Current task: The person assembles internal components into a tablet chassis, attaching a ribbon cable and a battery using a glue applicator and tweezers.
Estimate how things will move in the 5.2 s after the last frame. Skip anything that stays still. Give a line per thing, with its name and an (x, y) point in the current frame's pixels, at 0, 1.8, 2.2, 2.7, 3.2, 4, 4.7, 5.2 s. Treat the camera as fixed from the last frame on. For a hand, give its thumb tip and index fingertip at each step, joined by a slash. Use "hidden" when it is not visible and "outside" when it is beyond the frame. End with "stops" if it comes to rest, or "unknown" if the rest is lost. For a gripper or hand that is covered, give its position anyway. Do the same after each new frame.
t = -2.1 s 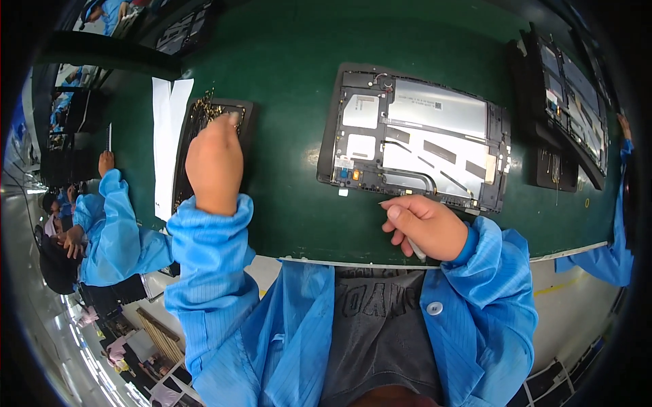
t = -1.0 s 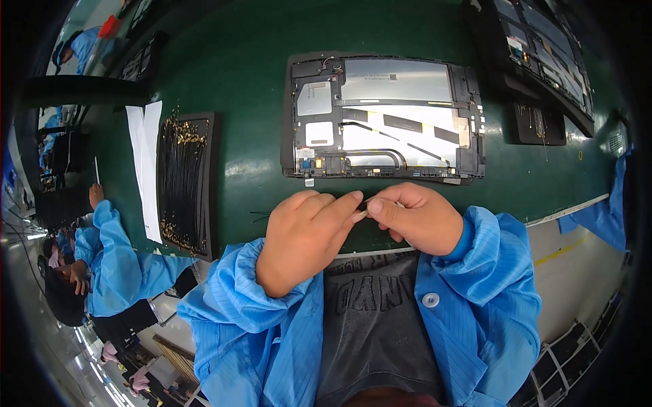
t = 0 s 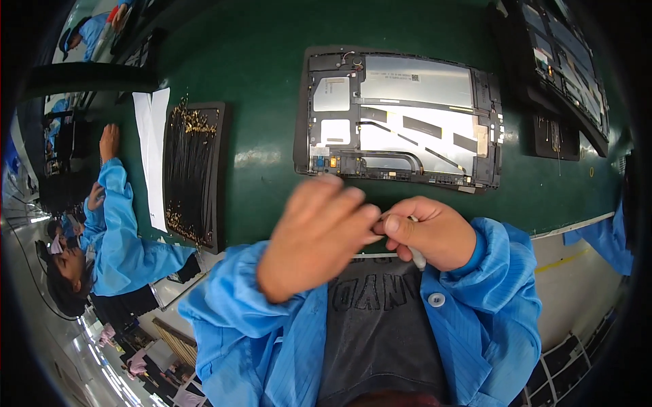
white-wrapped pointed tool: (416, 254) (390, 163) (399, 153) (399, 155) (393, 168) (437, 211) (471, 249) (491, 182)
thin black antenna cable: (380, 218) (292, 176) (325, 173) (340, 186) (346, 171) (351, 98) stops
thin gray antenna cable: hidden hidden hidden hidden hidden (550, 155) (437, 204) (388, 176)
left hand: (350, 227)/(358, 203) (330, 190)/(323, 183) (291, 156)/(299, 164) (299, 189)/(304, 195) (351, 190)/(352, 200) (333, 192)/(346, 193) (420, 227)/(428, 213) (418, 187)/(423, 178)
right hand: (391, 217)/(380, 223) (400, 134)/(394, 125) (425, 116)/(409, 98) (423, 120)/(404, 103) (365, 127)/(360, 112) (553, 174)/(549, 174) (457, 220)/(445, 220) (521, 177)/(512, 149)

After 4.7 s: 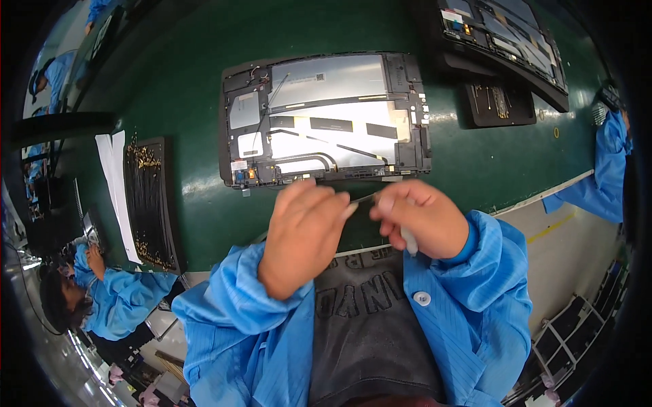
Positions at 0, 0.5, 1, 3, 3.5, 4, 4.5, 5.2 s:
open tablet chassis on black foam pad: (326, 120) (326, 120) (326, 120) (326, 120) (326, 120) (326, 120) (304, 130) (137, 51)
white-wrapped pointed tool: (409, 239) (413, 165) (404, 163) (402, 165) hidden hidden hidden (244, 70)
thin gray antenna cable: (362, 198) (310, 180) (306, 182) (360, 174) hidden hidden hidden hidden
left hand: (350, 224)/(352, 209) (344, 185)/(346, 176) (344, 186)/(344, 177) (348, 186)/(346, 177) (326, 196)/(329, 185) (259, 148)/(254, 146) (200, 152)/(215, 164) (213, 153)/(214, 148)
right hand: (385, 212)/(376, 213) (446, 153)/(436, 125) (425, 159)/(422, 133) (440, 161)/(421, 130) (343, 188)/(351, 177) (410, 107)/(399, 96) (371, 158)/(383, 165) (204, 29)/(229, 35)

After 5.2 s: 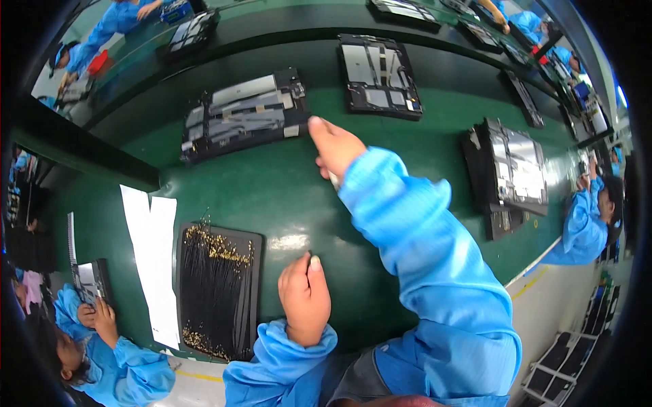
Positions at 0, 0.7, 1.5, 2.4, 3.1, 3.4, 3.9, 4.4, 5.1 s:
open tablet chassis on black foam pad: (244, 115) (307, 160) stops
open tablet chassis on black foam pad: (379, 76) (355, 78) (385, 259) (399, 235) stops
white-wrapped pointed tool: (333, 179) (378, 149) hidden hidden hidden hidden hidden hidden hidden
thin black antenna cable: hidden hidden hidden hidden (372, 296) (383, 293) (390, 288) (394, 295) (403, 296)
left hand: (314, 258)/(307, 251) (303, 273)/(301, 267) (295, 238)/(271, 222) (271, 267)/(255, 258) (377, 308)/(376, 302) (383, 305)/(383, 299) (389, 296)/(390, 291) (401, 307)/(397, 299) (407, 309)/(403, 305)
right hand: (310, 124)/(315, 133) (393, 105)/(379, 117) (365, 344)/(344, 326) (376, 305)/(352, 291) (384, 300)/(369, 300) (395, 298)/(380, 296) (395, 292)/(382, 293) (394, 298)/(384, 298) (404, 301)/(389, 299)

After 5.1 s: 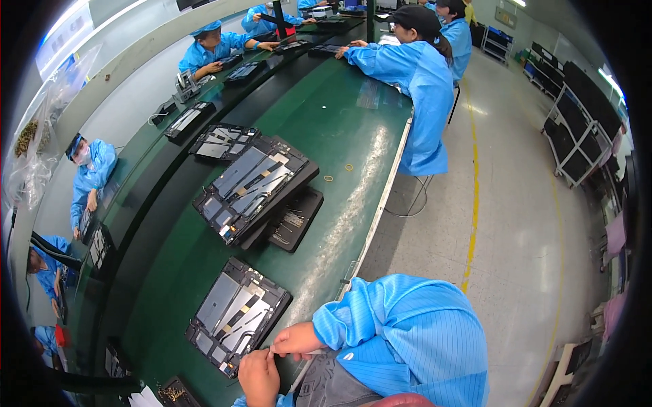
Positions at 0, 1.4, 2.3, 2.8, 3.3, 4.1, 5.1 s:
white-wrapped pointed tool: hidden (312, 353) (250, 333) (242, 343) (236, 349) (241, 338) hidden
thin black antenna cable: (270, 349) (269, 353) (233, 390) (232, 389) (231, 389) (252, 371) (229, 322)
left hand: (274, 357)/(271, 355) (272, 355)/(265, 352) (257, 361)/(248, 357) (255, 361)/(248, 356) (255, 363)/(248, 357) (264, 381)/(271, 376) (238, 374)/(253, 373)
right hand: (273, 352)/(278, 354) (273, 355)/(279, 360) (241, 313)/(237, 305) (240, 336)/(235, 323) (230, 341)/(230, 338) (227, 322)/(226, 316) (303, 215)/(310, 204)

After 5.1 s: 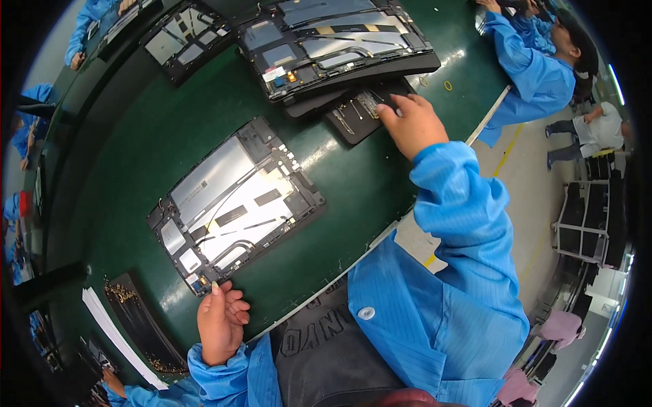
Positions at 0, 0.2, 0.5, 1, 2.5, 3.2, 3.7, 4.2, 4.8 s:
open tablet chassis on black foam pad: (236, 206) (236, 206) (236, 206) (236, 206) (236, 206) (187, 224) (101, 207) (69, 217) (69, 217)
open tablet chassis on black foam pad: (186, 39) (186, 39) (186, 39) (186, 39) (186, 39) (186, 39) (186, 39) (186, 39) (114, 168)
white-wrapped pointed tool: hidden hidden hidden (341, 274) hidden (271, 259) (283, 266) (294, 272) hidden
thin gray antenna cable: hidden hidden (396, 116) (225, 288) hidden hidden hidden hidden hidden
left hand: (211, 287)/(230, 287) (214, 288)/(231, 288) (228, 293)/(237, 289) (296, 291)/(290, 280) (277, 250)/(274, 234) (134, 288)/(144, 277) (89, 254)/(92, 245) (88, 168)/(105, 175) (89, 216)/(98, 200)
right hand: (386, 108)/(396, 99) (368, 110)/(375, 108) (404, 129)/(402, 133) (306, 258)/(302, 255) (270, 241)/(269, 230) (227, 231)/(242, 250) (215, 261)/(220, 252) (261, 254)/(258, 257) (263, 272)/(260, 269)

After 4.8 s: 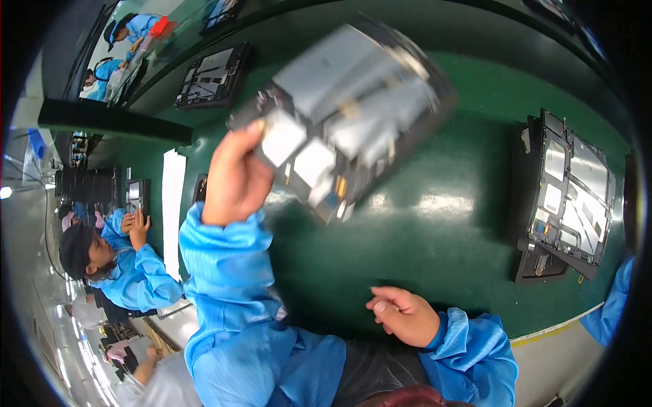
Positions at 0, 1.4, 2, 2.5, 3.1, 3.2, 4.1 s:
open tablet chassis on black foam pad: (344, 117) (399, 222) stops
white-wrapped pointed tool: hidden hidden (400, 290) (387, 286) hidden hidden (393, 275)
thin black antenna cable: hidden (328, 285) (294, 271) (293, 270) (293, 269) (293, 269) (344, 268)
left hand: (257, 123)/(279, 114) (314, 290)/(318, 287) (354, 281)/(358, 276) unknown
right hand: (380, 306)/(372, 293) (337, 296)/(334, 282) (420, 266)/(425, 235) (410, 280)/(416, 255) (357, 288)/(359, 272) (350, 291)/(349, 280) (380, 242)/(379, 222)

